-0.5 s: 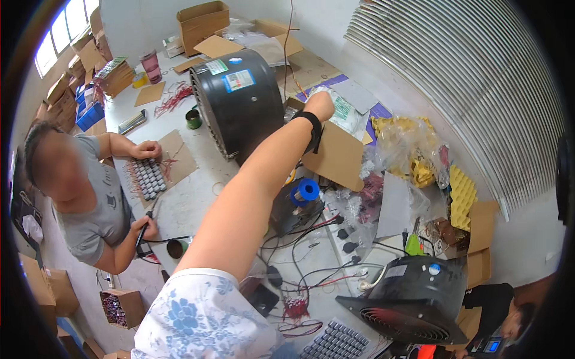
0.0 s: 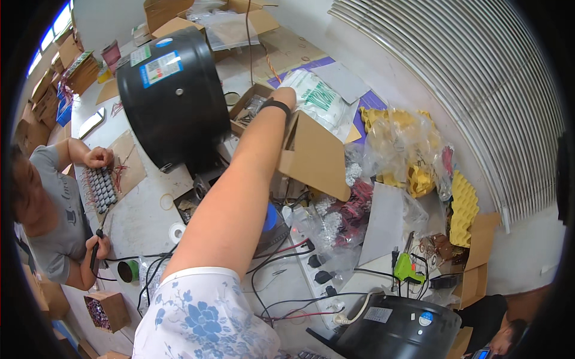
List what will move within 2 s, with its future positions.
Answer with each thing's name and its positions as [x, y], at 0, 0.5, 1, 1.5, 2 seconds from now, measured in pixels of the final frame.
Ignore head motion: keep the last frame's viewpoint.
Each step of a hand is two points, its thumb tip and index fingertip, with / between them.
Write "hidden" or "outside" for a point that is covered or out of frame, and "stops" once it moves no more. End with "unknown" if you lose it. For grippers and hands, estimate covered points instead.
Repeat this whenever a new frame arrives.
small clear plastic bag of parts: [254, 107] hidden hidden hidden outside
left hand: [289, 102]/[286, 99] [256, 110]/[249, 83] [266, 107]/[262, 105] [287, 57]/[291, 57] outside

